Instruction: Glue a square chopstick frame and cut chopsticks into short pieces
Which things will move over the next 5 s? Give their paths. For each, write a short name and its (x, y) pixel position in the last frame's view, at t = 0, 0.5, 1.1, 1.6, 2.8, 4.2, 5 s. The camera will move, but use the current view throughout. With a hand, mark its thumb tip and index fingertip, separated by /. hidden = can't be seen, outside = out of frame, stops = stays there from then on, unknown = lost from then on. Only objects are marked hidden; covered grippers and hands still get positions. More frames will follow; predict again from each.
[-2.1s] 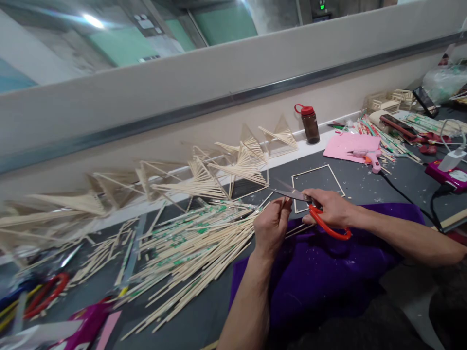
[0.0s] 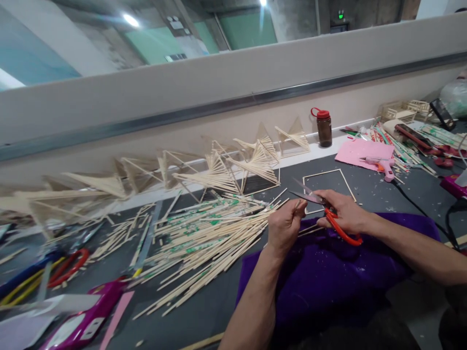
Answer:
left hand: (305, 204)/(305, 214) (305, 202)/(305, 201) stops

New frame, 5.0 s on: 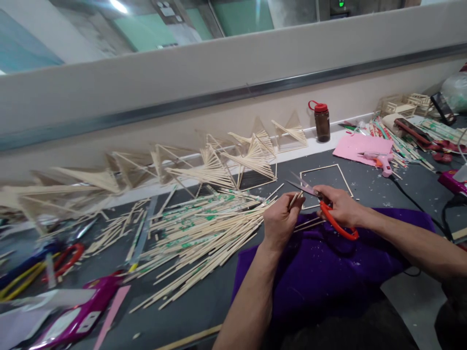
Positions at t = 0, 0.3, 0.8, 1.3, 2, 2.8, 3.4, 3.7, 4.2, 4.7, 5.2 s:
red-handled scissors: (323, 203) (323, 203) (323, 201) (323, 202) (323, 203) (332, 187) (331, 185) (330, 187) (341, 169) (338, 173) (336, 173)
small bunch of wooden chopsticks: (297, 197) (297, 197) (297, 196) (298, 197) (298, 197) (254, 189) (268, 173) (275, 176) (312, 217) (316, 218) (305, 207)
single wooden chopstick: (308, 226) (308, 226) (308, 226) (308, 226) (308, 226) (308, 226) (308, 226) (308, 226) (308, 226) (336, 217) (319, 202)
single wooden chopstick: (306, 223) (306, 223) (306, 223) (306, 223) (306, 223) (306, 223) (306, 223) (306, 223) (306, 223) (332, 215) (317, 197)
left hand: (301, 198)/(301, 199) (300, 199)/(301, 201) (301, 198)/(301, 202) (302, 198)/(302, 204) (302, 198)/(303, 203) (267, 186)/(268, 189) (268, 170)/(276, 173) (281, 173)/(288, 177) (318, 221)/(318, 219) (318, 220)/(316, 221) (308, 204)/(309, 201)
right hand: (319, 213)/(310, 199) (320, 213)/(310, 198) (321, 211)/(311, 198) (315, 217)/(309, 188) (316, 216)/(311, 196) (320, 192)/(321, 184) (320, 193)/(319, 184) (319, 193)/(319, 185) (327, 171)/(328, 170) (324, 177)/(326, 174) (325, 179)/(325, 176)

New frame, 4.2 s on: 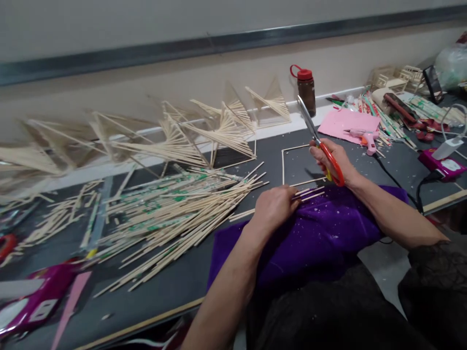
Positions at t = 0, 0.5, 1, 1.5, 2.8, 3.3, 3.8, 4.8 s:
red-handled scissors: (322, 146) (318, 151) (316, 150) (308, 163) (305, 162) (299, 175) (299, 179) (297, 189)
small bunch of wooden chopsticks: (292, 197) (296, 198) (280, 186) (294, 210) (266, 178) (231, 180) (219, 169) (218, 177)
single wooden chopstick: (308, 197) (309, 196) (295, 181) (314, 195) (300, 199) (306, 208) (300, 201) (299, 204)
single wooden chopstick: (307, 193) (306, 194) (294, 175) hidden hidden hidden hidden hidden
left hand: (298, 201)/(298, 199) (297, 200)/(296, 201) (283, 184)/(285, 181) (312, 202)/(320, 199) (285, 161)/(281, 168) (233, 153)/(235, 155) (215, 151)/(216, 155) (180, 161)/(186, 161)
right hand: (306, 148)/(308, 147) (302, 155)/(306, 152) (303, 157)/(304, 154) (298, 185)/(289, 168) (294, 186)/(288, 162) (291, 198)/(285, 178) (293, 197)/(286, 176) (295, 205)/(286, 190)

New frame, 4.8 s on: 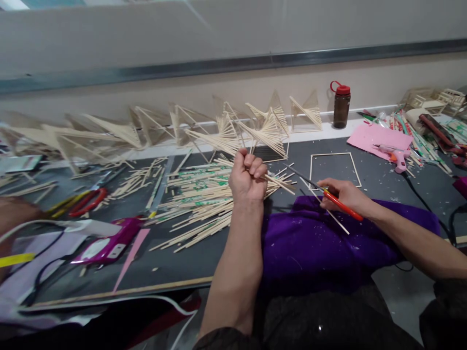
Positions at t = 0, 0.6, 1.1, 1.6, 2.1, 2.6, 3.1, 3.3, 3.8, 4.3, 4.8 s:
red-handled scissors: (325, 193) (325, 193) (327, 187) (330, 184) (330, 184) (330, 182) (333, 176) (334, 175) (330, 186) stops
small bunch of wooden chopsticks: (261, 170) (262, 169) (273, 174) (273, 172) (272, 170) (273, 165) (285, 169) (290, 171) (297, 180) (301, 184) (304, 186)
left hand: (237, 152)/(244, 152) (265, 148)/(276, 152) (276, 156)/(284, 150) unknown
right hand: (321, 207)/(315, 191) (321, 207)/(314, 192) (319, 201)/(317, 186) (320, 200)/(320, 184) (319, 198)/(320, 183) (319, 198)/(320, 182) (325, 189)/(324, 171) (326, 188)/(326, 167) (322, 199)/(321, 166) (320, 202)/(319, 167) (322, 201)/(315, 174)

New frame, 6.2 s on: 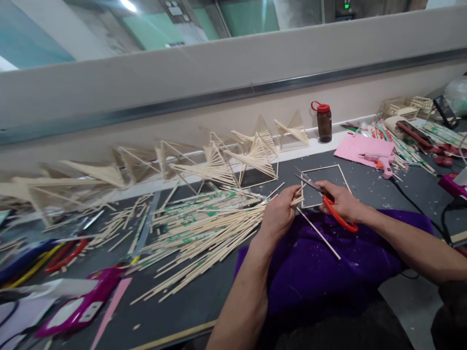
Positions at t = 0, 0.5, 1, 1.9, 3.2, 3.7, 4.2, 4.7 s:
left hand: (297, 197)/(302, 190) (297, 195)/(297, 197) stops

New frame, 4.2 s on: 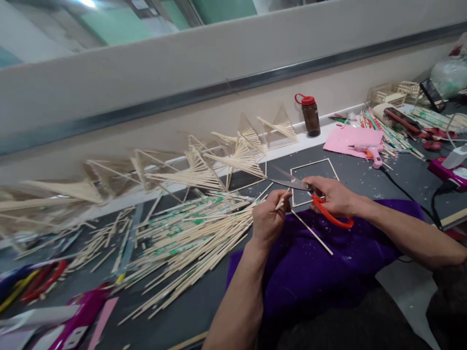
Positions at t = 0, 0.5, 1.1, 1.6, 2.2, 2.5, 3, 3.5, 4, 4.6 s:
right hand: (310, 205)/(300, 191) (308, 209)/(299, 186) (310, 208)/(301, 192) (309, 205)/(301, 190) (305, 213)/(297, 187) stops

